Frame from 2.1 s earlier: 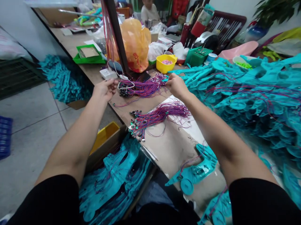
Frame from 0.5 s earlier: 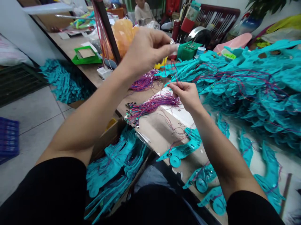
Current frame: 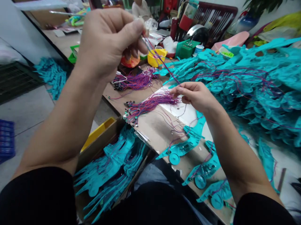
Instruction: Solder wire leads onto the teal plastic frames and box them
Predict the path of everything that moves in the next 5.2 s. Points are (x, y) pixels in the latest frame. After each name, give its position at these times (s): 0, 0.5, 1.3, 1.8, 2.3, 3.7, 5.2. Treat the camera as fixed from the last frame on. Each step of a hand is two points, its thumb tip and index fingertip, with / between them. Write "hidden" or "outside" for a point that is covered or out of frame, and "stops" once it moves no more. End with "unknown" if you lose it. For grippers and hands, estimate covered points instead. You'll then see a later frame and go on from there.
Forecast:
loose red and blue wire leads: (168, 70) (158, 80) (196, 74) (183, 63) (165, 84) (159, 118) (154, 116)
left hand: (144, 18)/(148, 32) (136, 62)/(140, 61) (185, 56)/(181, 58) (178, 54)/(177, 55) (149, 92)/(147, 94) (146, 130)/(147, 130) (167, 135)/(163, 133)
right hand: (174, 87)/(174, 91) (187, 95)/(184, 97) (216, 80)/(216, 82) (189, 65)/(188, 63) (186, 72)/(185, 70) (176, 106)/(175, 109) unknown

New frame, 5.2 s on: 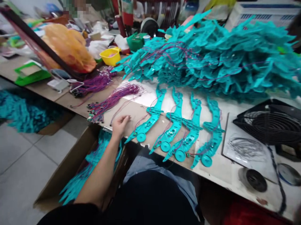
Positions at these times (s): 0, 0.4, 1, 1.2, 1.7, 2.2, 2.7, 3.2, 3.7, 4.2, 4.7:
white-handled soldering iron: hidden hidden outside (296, 221) (275, 216) (216, 155) (157, 120) (157, 126) (161, 139) stops
left hand: (130, 116)/(130, 116) (137, 116)/(135, 122) unknown

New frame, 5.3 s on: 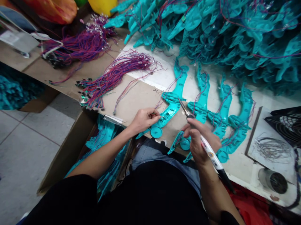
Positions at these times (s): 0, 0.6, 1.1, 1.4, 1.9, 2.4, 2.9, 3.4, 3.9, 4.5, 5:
white-handled soldering iron: (206, 146) (173, 124) (209, 146) (209, 152) (207, 150) (214, 152) (238, 160) (255, 174) (257, 185) (225, 155) (252, 179)
left hand: (160, 117)/(159, 118) (159, 116)/(161, 115) (165, 113)/(164, 115) (166, 114)/(166, 115) (167, 115)/(166, 116) (168, 115)/(167, 116) (167, 115)/(167, 117) (182, 121)/(180, 119) (194, 134)/(189, 134) (201, 137)/(196, 137) (195, 130)/(192, 132)
right hand: (188, 127)/(185, 119) (161, 112)/(159, 105) (189, 126)/(187, 119) (190, 130)/(186, 129) (189, 131)/(185, 129) (195, 132)/(191, 130) (225, 140)/(221, 129) (238, 147)/(233, 140) (238, 158)/(237, 149) (207, 136)/(211, 128) (230, 151)/(229, 144)

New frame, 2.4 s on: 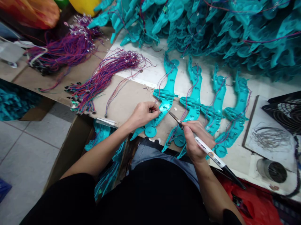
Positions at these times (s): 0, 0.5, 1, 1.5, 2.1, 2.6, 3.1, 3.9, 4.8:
white-handled soldering iron: (204, 146) (229, 152) (249, 165) (251, 176) (218, 148) (245, 171) (237, 176) (231, 177) (252, 182)
left hand: (159, 112)/(159, 113) (158, 112)/(159, 113) (173, 117)/(171, 115) (187, 128)/(183, 130) (193, 131)/(189, 132) (187, 125)/(185, 127) (181, 128)/(180, 129) stops
right hand: (185, 126)/(180, 125) (216, 133)/(212, 122) (231, 139)/(227, 131) (231, 150)/(230, 141) (199, 130)/(202, 121) (222, 143)/(221, 136) (212, 151)/(209, 148) (207, 151)/(205, 149) (224, 151)/(223, 147)

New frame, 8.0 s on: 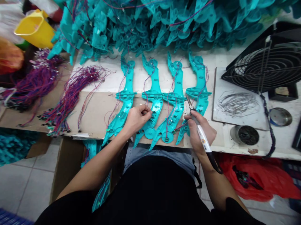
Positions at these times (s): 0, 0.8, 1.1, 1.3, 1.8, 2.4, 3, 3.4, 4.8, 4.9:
white-handled soldering iron: (202, 135) (218, 145) (218, 147) (217, 147) (220, 148) (196, 145) (195, 145) (195, 144) (212, 166) (216, 168)
left hand: (151, 112)/(151, 113) (174, 109)/(175, 111) (176, 109)/(173, 108) (177, 108)/(175, 105) (176, 107)/(176, 109) (174, 129)/(173, 125) (173, 128)/(176, 127) (172, 126)/(173, 128) (168, 121)/(168, 123) (167, 121)/(167, 123)
right hand: (189, 120)/(191, 110) (204, 127)/(203, 117) (202, 128)/(201, 118) (202, 129)/(200, 119) (205, 129)/(203, 119) (178, 130)/(178, 121) (180, 127)/(179, 118) (180, 127)/(179, 118) (189, 143)/(186, 140) (193, 142)/(190, 140)

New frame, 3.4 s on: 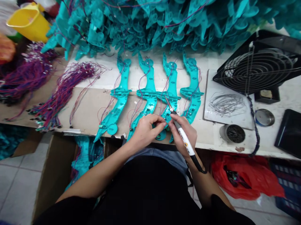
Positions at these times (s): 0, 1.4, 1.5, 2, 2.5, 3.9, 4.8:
white-handled soldering iron: (185, 139) (199, 159) (203, 160) (209, 161) (215, 162) (210, 151) (212, 152)
left hand: (164, 122)/(165, 124) (161, 118)/(161, 120) (160, 118)/(160, 120) (160, 118)/(160, 120) (136, 129)/(143, 129) (167, 114)/(168, 115) (166, 115)/(166, 116)
right hand: (171, 123)/(171, 114) (180, 138)/(177, 135) (183, 137)/(180, 134) (188, 136)/(185, 133) (193, 135)/(192, 131) (189, 131)/(188, 124) (191, 129)/(187, 128)

